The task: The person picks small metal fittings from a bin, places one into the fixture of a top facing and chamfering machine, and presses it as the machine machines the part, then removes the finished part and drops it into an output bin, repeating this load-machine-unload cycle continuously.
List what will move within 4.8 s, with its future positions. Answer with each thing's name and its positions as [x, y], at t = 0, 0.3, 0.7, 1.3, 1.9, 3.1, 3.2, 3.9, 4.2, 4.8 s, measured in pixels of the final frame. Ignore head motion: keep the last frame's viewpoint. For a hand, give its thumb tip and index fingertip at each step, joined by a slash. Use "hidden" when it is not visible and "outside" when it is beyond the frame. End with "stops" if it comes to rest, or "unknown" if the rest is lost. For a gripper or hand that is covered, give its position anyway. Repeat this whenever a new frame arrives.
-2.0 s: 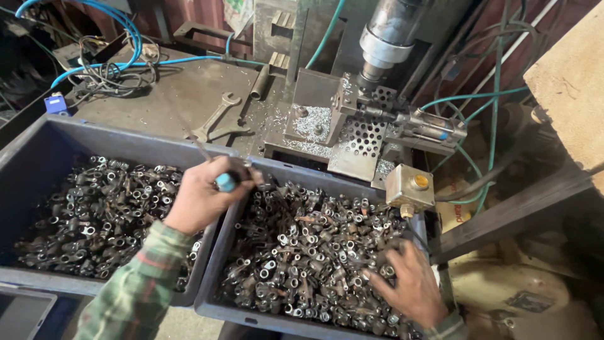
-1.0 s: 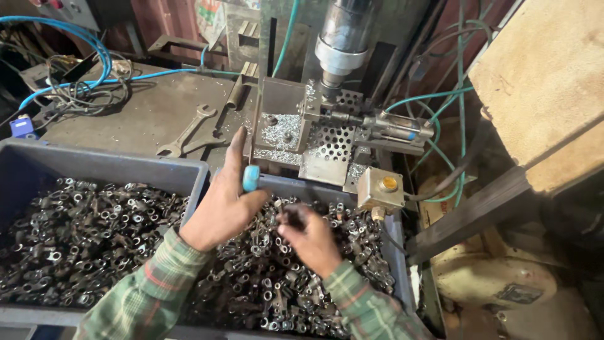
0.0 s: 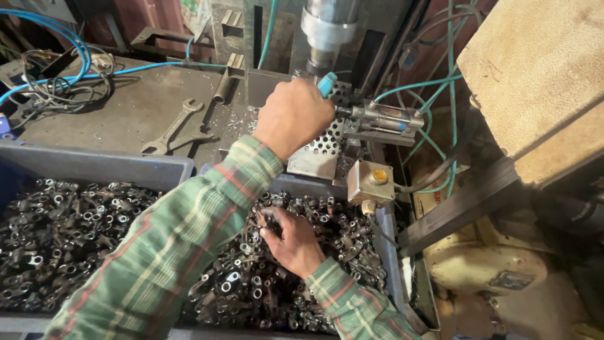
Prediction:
blue-handled screwdriver: [324, 88] [306, 82] [279, 98] [128, 242] [141, 253] [123, 197] [149, 185] [249, 166] stops
small metal fitting: [263, 220] [265, 218] [268, 211] [324, 114] [318, 105] stops
small metal fitting: hidden hidden hidden hidden hidden [177, 203] [203, 193] [279, 189] [279, 196] [275, 202]
left hand: [322, 102]/[309, 107] [313, 96]/[300, 107] [287, 119]/[279, 123] [126, 247]/[127, 235] [139, 266]/[144, 255] [164, 204]/[160, 204] [186, 193]/[183, 191] [274, 181]/[272, 177] [276, 186]/[272, 183] [274, 186]/[266, 187]
right hand: [264, 231]/[266, 212] [263, 229]/[265, 209] [271, 219]/[270, 198] [327, 125]/[327, 119] [324, 111]/[320, 111] [285, 200]/[292, 175] [273, 204]/[278, 173] [283, 202]/[286, 178] [284, 204]/[284, 189] [278, 210]/[278, 196]

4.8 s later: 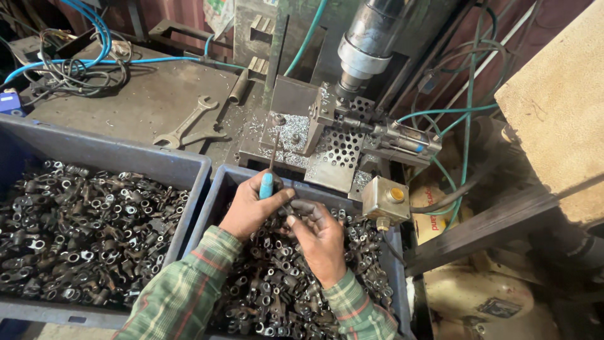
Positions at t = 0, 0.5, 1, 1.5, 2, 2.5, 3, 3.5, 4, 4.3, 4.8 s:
blue-handled screwdriver: [269, 176] [269, 176] [260, 172] [316, 118] [352, 106] [350, 105] [301, 111] [164, 192] [166, 202] stops
small metal fitting: [343, 117] [343, 117] [343, 117] [343, 117] [331, 126] [320, 135] [309, 144] hidden hidden hidden hidden
small metal fitting: [289, 210] [288, 214] [286, 222] [282, 225] [279, 226] [280, 223] [287, 216] [330, 174] [343, 123] stops
left hand: [290, 194]/[282, 194] [290, 193]/[280, 194] [280, 181]/[258, 145] [323, 133]/[309, 134] [347, 124]/[334, 123] [346, 123]/[332, 124] [313, 127]/[299, 132] [167, 213]/[168, 199] [164, 232]/[164, 233] stops
right hand: [291, 219]/[292, 205] [285, 223]/[290, 211] [283, 228]/[286, 220] [276, 232]/[278, 224] [275, 233]/[278, 226] [277, 230]/[279, 223] [287, 221]/[287, 212] [331, 182]/[330, 174] [349, 119]/[349, 116] [344, 122]/[338, 122] [379, 200]/[389, 191]

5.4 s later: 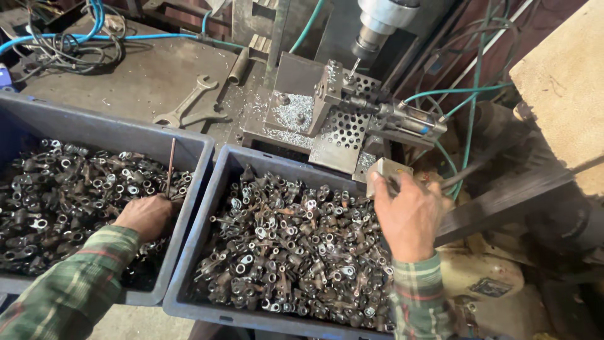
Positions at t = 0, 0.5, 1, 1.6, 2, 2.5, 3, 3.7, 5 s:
blue-handled screwdriver: [169, 181] [166, 182] [165, 182] [163, 176] [140, 142] [274, 154] [279, 174] [267, 169] [359, 84]
small metal fitting: hidden hidden hidden hidden [187, 166] [305, 187] [295, 191] [306, 183] [304, 189]
left hand: [163, 213]/[165, 213] [172, 217]/[179, 212] [177, 216]/[186, 208] [172, 209]/[185, 192] [189, 177]/[182, 159] [300, 193]/[298, 176] [284, 202]/[278, 151] [270, 183]/[266, 167] [350, 98]/[339, 87]
right hand: [372, 179]/[392, 179] [287, 216]/[296, 204] [296, 212]/[315, 220] [288, 214]/[304, 223] [291, 208]/[293, 201] [317, 196]/[308, 179] [304, 205]/[299, 187] [317, 196]/[307, 182] [309, 200]/[310, 184]

